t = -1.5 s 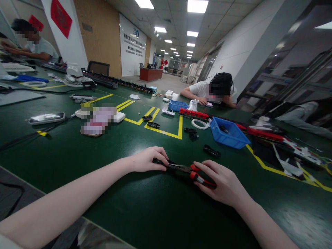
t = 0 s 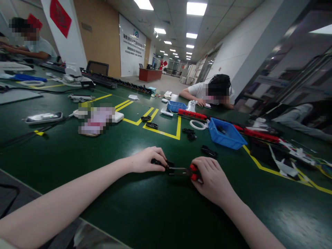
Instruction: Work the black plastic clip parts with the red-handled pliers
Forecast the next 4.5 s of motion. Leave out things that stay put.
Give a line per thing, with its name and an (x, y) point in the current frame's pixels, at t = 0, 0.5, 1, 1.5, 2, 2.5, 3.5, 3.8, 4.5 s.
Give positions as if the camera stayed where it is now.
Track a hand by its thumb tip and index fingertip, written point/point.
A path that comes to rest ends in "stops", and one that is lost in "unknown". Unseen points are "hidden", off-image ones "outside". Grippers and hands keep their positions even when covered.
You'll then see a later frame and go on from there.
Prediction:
red-handled needle-nose pliers: (191, 172) (196, 174) (191, 169) (187, 168) (190, 165) (190, 164) (191, 163) (191, 162) (187, 162)
black plastic clip part: (162, 165) (167, 166) (175, 170) (175, 170) (175, 166) (175, 165) (174, 163) stops
left hand: (164, 170)/(167, 168) (166, 170)/(169, 169) (179, 177)/(180, 176) (178, 178)/(177, 177) (178, 173)/(177, 171) (179, 171)/(178, 168) (179, 170)/(179, 168) (179, 168)/(179, 165) (179, 168)/(182, 156)
right hand: (195, 175)/(190, 164) (192, 173)/(190, 167) (195, 161)/(193, 168) (192, 160)/(189, 164) (193, 159)/(191, 164) (193, 157)/(192, 164) (194, 156)/(192, 163) (195, 156)/(193, 162) (190, 156)/(190, 162)

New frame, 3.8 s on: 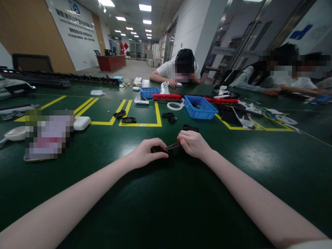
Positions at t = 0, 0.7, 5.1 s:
left hand: (168, 155)/(167, 152) (168, 155)/(168, 142) unknown

